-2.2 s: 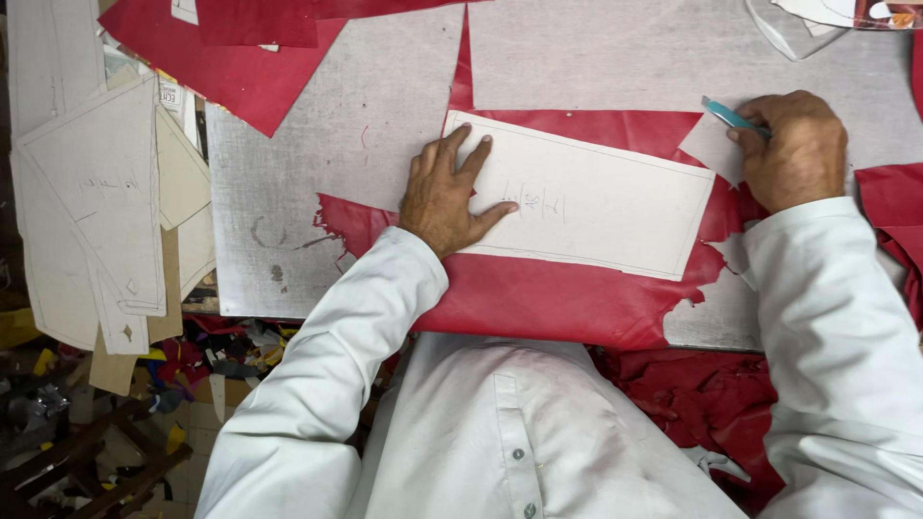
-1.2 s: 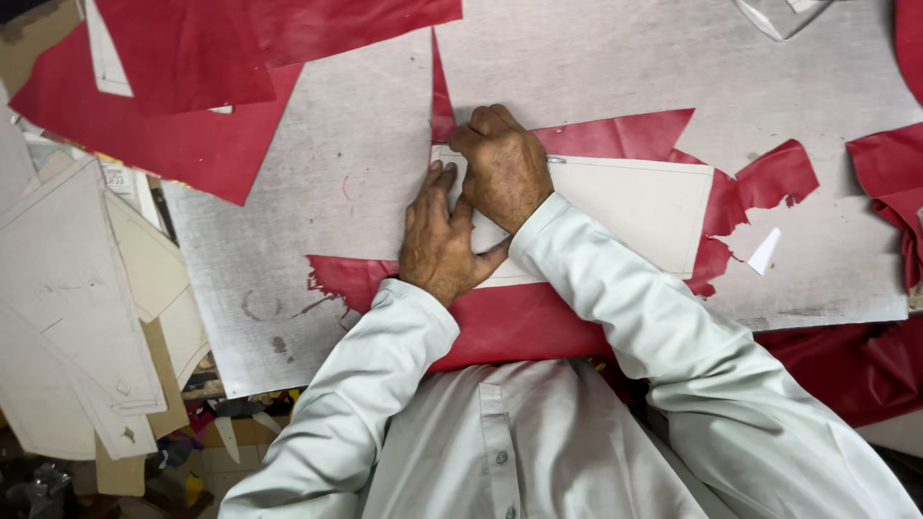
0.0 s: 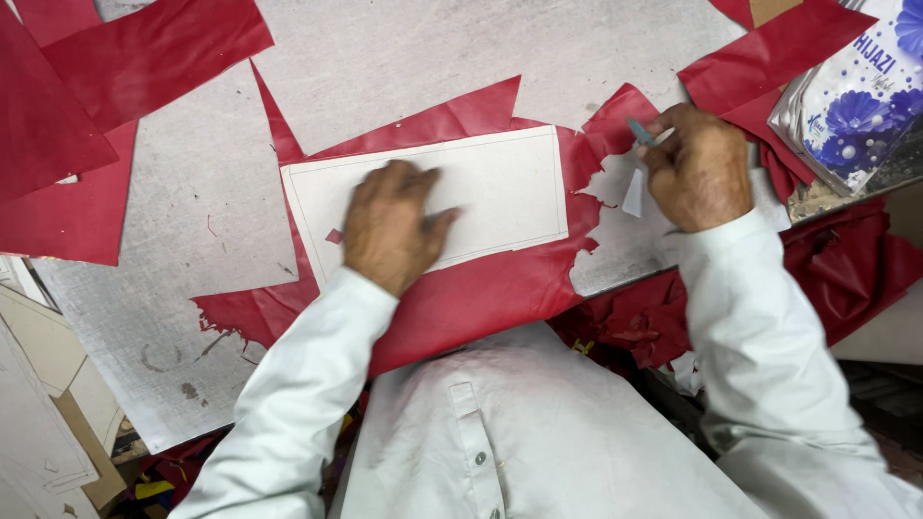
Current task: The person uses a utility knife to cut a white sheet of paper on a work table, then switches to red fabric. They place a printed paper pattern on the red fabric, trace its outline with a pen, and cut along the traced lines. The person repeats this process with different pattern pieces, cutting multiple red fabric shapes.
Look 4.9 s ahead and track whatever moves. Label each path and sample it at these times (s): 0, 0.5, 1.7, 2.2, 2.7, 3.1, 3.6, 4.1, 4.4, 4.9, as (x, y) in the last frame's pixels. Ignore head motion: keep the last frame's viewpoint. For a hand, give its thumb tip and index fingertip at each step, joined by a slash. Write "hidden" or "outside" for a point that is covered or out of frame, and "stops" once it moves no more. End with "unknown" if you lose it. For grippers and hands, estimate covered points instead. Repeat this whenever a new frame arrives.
blue utility knife: (642, 134) (566, 155) (508, 305) (310, 188) (320, 225) (343, 305) (353, 330) (413, 288) (380, 295) (376, 289)
left hand: (458, 217)/(433, 174) (531, 229)/(547, 137) (341, 170)/(370, 159) (337, 173)/(374, 163) (340, 173)/(378, 168) (351, 167)/(383, 161) (343, 163)/(376, 158) (345, 217)/(375, 163) (339, 258)/(374, 151) (337, 252)/(379, 143)
right hand: (643, 151)/(646, 138) (562, 154)/(563, 129) (518, 315)/(504, 297) (306, 197)/(300, 166) (313, 224)/(310, 197) (338, 307)/(335, 286) (349, 333)/(343, 308) (426, 293)/(396, 281) (394, 300)/(355, 298) (389, 301)/(347, 297)

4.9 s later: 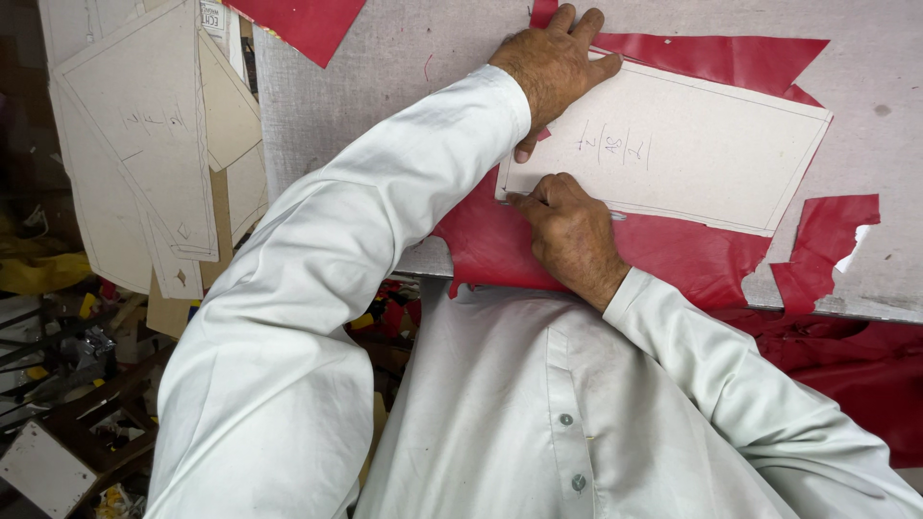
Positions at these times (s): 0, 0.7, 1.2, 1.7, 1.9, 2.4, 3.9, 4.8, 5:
blue utility knife: (539, 203) (656, 227) (824, 267) (853, 163) (819, 156) outside (916, 173) outside outside
white cardboard pattern with printed back: (663, 144) (663, 144) (663, 144) (655, 256) (632, 318) (651, 341) outside stops
large red leather panel: (656, 238) (656, 238) (656, 238) (656, 238) (662, 139) (845, 129) (757, 154) (840, 179) outside
wide ragged red leather offcut: hidden hidden hidden hidden hidden (650, 263) (663, 258) (701, 242) (701, 242)
small ragged red leather scrap: (822, 249) (822, 249) (850, 236) (846, 263) (846, 263) (846, 263) (846, 263) hidden hidden
left hand: (512, 151)/(613, 56) (510, 151)/(613, 66) (510, 156)/(611, 67) (531, 213)/(574, 220) (503, 278)/(555, 281) (512, 276)/(571, 272) (567, 229)/(567, 224) (537, 214)/(533, 219) (366, 17)/(379, 42)
right hand: (543, 221)/(509, 198) (642, 246)/(620, 211) (816, 274)/(793, 247) (809, 166)/(872, 120) (758, 170)/(805, 167) (917, 144)/outside (896, 133)/(899, 117) outside (847, 27)/outside

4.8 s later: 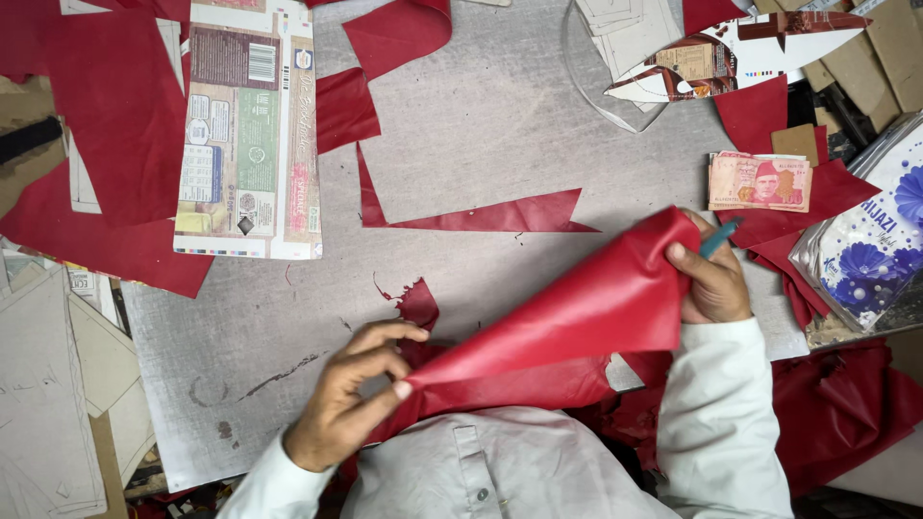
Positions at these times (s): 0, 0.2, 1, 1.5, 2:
blue utility knife: (717, 241) (612, 177) (652, 343) (637, 381) (687, 467)
large red leather panel: (570, 314) (417, 202) (304, 154) stops
thin pointed red leather offcut: (498, 216) (498, 216) (588, 303) hidden hidden
wide ragged red leather offcut: (505, 386) (505, 386) (523, 381) (524, 395) (575, 427)
left hand: (394, 378)/(393, 381) (219, 264)/(235, 277) (438, 384)/(411, 340) (447, 379)/(433, 334) (589, 371)/(593, 355)
right hand: (670, 237)/(658, 214) (559, 198)/(564, 144) (641, 349)/(644, 327) (606, 394)/(629, 363) (671, 410)/(680, 412)

